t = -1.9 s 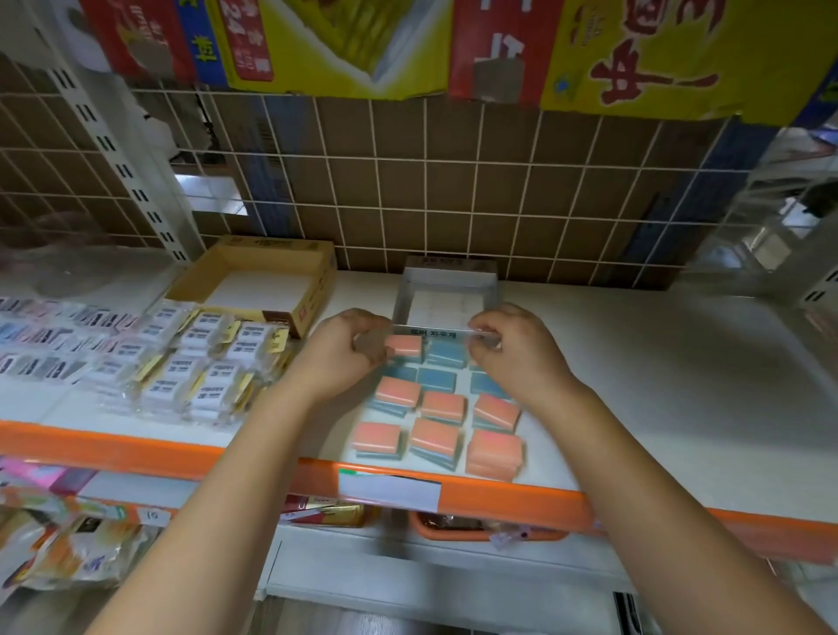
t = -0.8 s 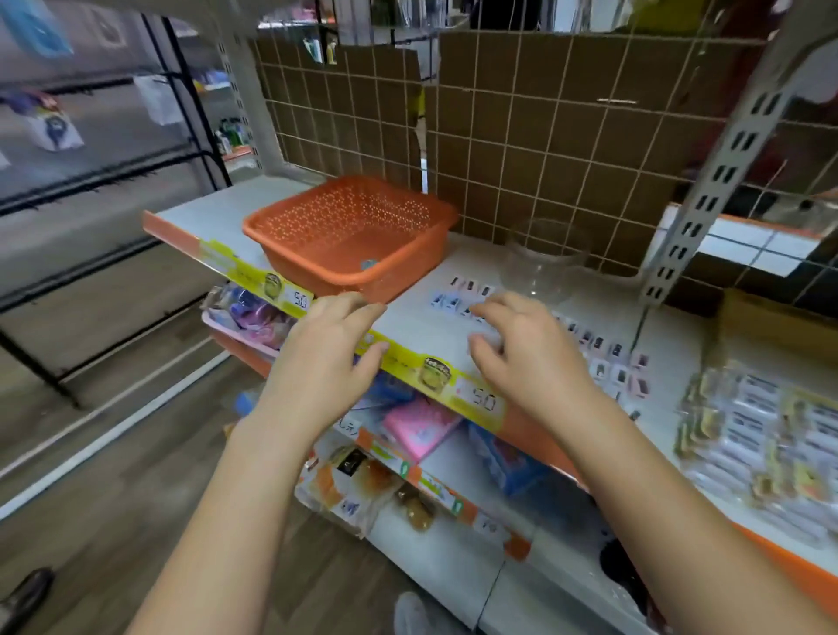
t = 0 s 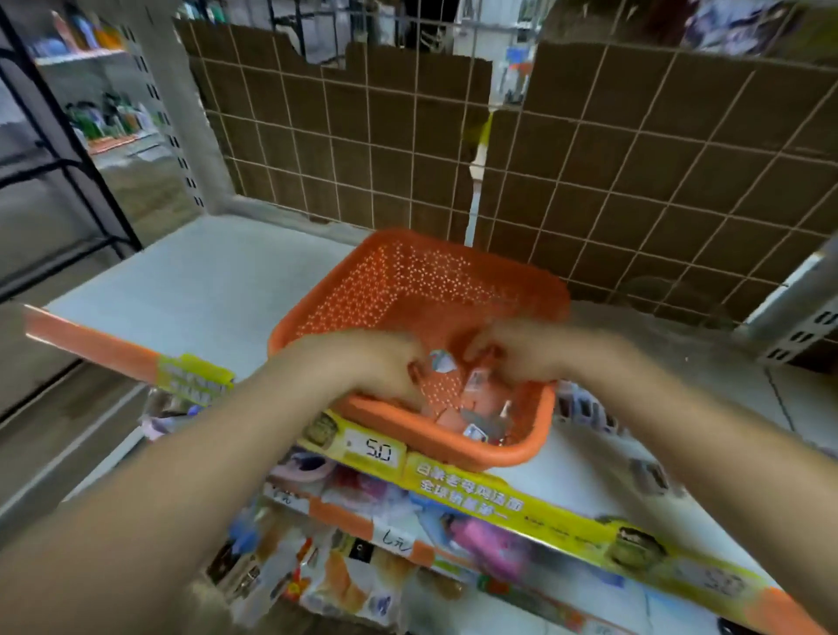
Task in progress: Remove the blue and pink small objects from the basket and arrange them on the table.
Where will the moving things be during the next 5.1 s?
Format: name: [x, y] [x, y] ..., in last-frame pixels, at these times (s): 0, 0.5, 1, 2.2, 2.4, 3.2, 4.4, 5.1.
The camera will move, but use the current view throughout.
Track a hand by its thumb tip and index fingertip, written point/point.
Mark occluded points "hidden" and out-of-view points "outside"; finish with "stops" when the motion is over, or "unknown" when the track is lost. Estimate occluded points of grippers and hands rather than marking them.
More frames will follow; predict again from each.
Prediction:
pink eraser: hidden hidden [444, 413] outside outside outside outside outside
pink eraser: hidden [478, 375] [466, 336] outside outside outside outside outside
right hand: [502, 367]/[461, 361] [491, 399]/[471, 378] [464, 351]/[454, 334] outside outside outside outside outside

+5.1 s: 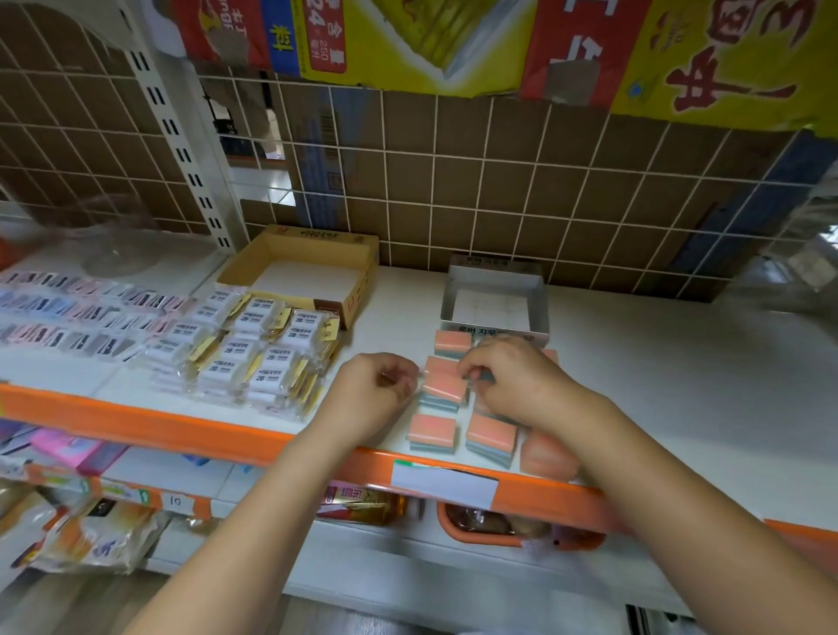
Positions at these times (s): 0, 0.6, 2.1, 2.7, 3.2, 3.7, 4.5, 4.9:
blue eraser: hidden hidden hidden hidden outside outside outside [53, 369]
blue eraser: hidden hidden outside outside outside outside outside [127, 369]
left hand: [409, 380]/[420, 371] [88, 351]/[112, 328] unknown
right hand: [474, 376]/[449, 372] [175, 337]/[181, 301] outside outside outside outside outside [183, 399]/[164, 344]

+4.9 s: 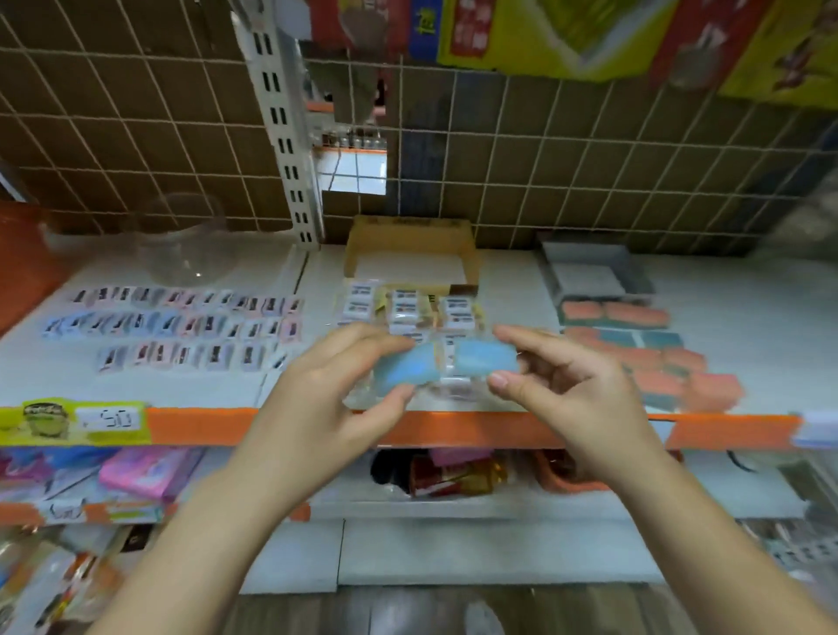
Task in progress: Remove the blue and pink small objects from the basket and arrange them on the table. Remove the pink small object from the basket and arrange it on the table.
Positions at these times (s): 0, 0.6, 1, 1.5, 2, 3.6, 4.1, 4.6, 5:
blue eraser: [406, 365] [611, 320] [610, 334] [635, 333] [627, 334] stops
blue eraser: [484, 356] [691, 328] [663, 336] stops
pink eraser: outside outside outside outside outside outside [35, 289] [15, 290] outside
left hand: [416, 383]/[419, 347] [642, 321]/[629, 301] [637, 329]/[628, 313] [659, 324]/[636, 321] [476, 344]/[456, 315] outside unknown
right hand: [481, 382]/[487, 331] [699, 337]/[692, 313] [674, 339]/[664, 317] [681, 325]/[673, 307] [536, 325]/[516, 313] outside [18, 292]/[20, 279] [22, 300]/outside outside

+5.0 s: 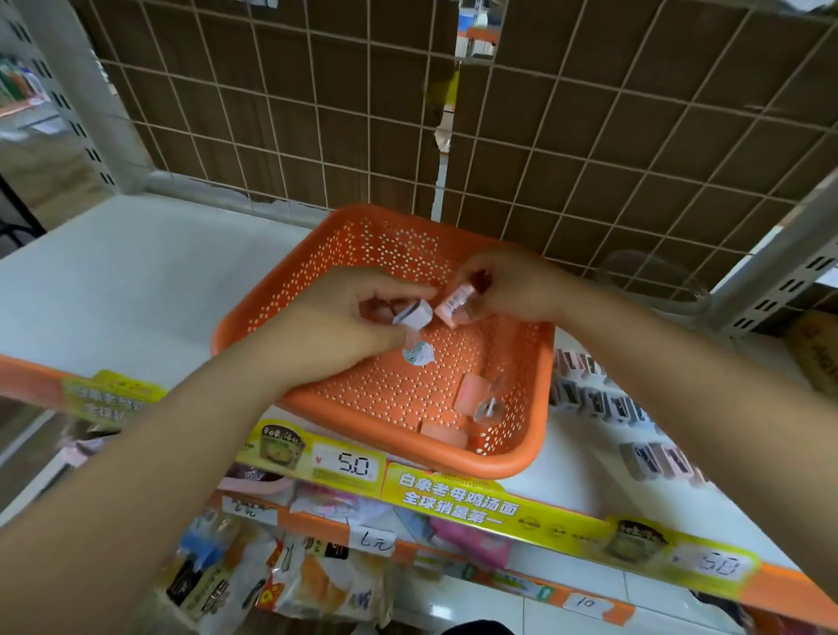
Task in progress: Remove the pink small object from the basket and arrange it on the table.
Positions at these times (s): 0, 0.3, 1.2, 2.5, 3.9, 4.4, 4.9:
white pencil sharpener: [414, 314] [473, 314] [645, 443] [612, 458] stops
pink eraser: [454, 304] [553, 310] outside outside outside outside hidden
left hand: [422, 337]/[447, 285] [478, 332]/[497, 281] [664, 469]/[658, 422] outside outside outside outside
right hand: [454, 316]/[441, 290] [535, 335]/[528, 287] outside outside outside outside outside

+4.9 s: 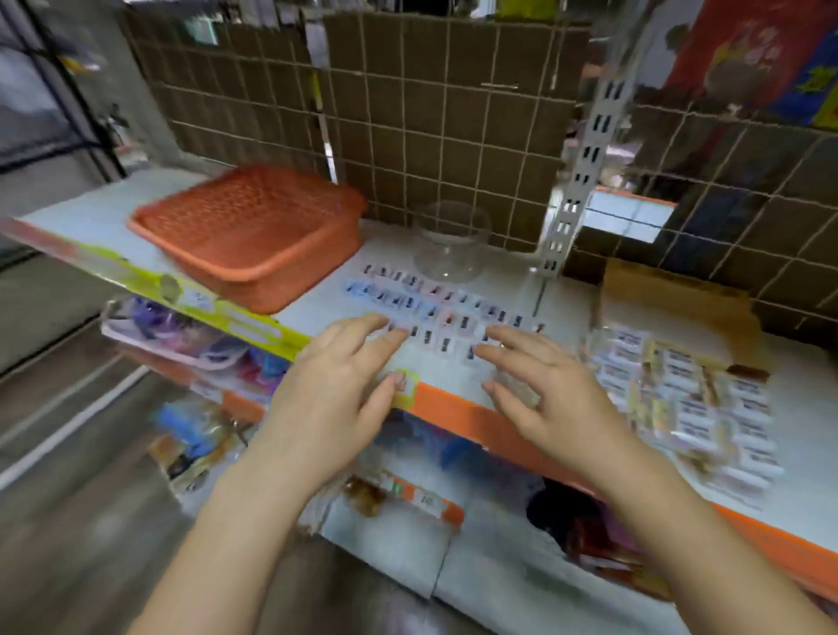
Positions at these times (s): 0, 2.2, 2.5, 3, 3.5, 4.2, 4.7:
pink eraser: hidden [216, 237] [230, 208] [310, 212] [430, 294] [657, 406] outside
pink eraser: hidden [281, 241] [267, 201] [370, 215] [475, 298] [733, 424] outside
left hand: [396, 376]/[394, 341] [229, 230]/[240, 212] [228, 211]/[239, 197] [311, 241]/[319, 205] [420, 317]/[438, 276] [640, 432]/[669, 383] outside
right hand: [488, 384]/[476, 362] [281, 237]/[268, 236] [275, 197]/[252, 187] [374, 214]/[362, 200] [492, 300]/[464, 288] [741, 422]/[729, 396] outside

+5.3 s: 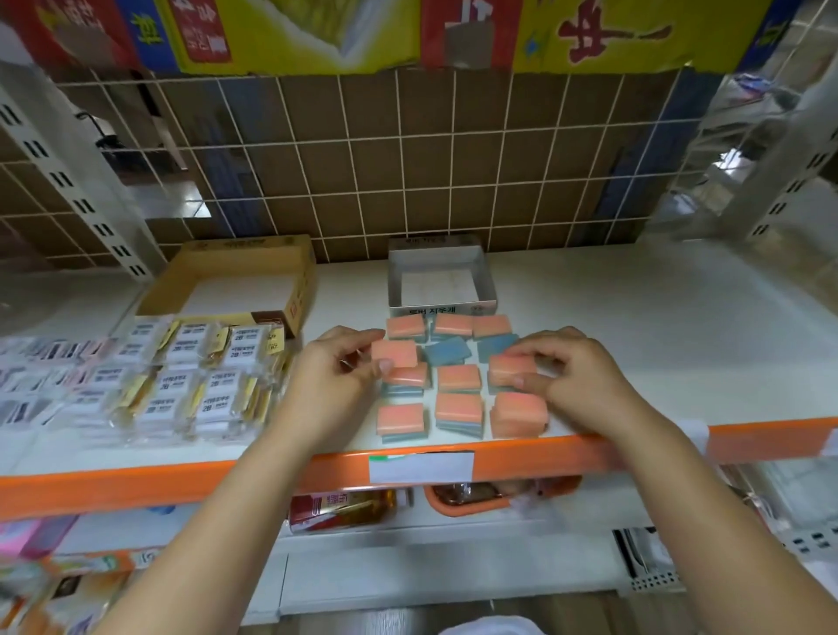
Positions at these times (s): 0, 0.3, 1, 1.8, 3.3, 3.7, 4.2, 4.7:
pink eraser: [394, 354] [405, 345] [404, 336] [402, 325] hidden hidden hidden hidden
pink eraser: [512, 369] [510, 370] [497, 315] hidden hidden hidden hidden hidden
left hand: [388, 357]/[386, 328] [400, 351]/[401, 323] [442, 315]/[458, 296] [347, 336]/[350, 319] outside unknown
right hand: [510, 382]/[499, 347] [513, 365]/[498, 338] [507, 324]/[503, 301] [407, 314]/[392, 285] outside outside outside outside

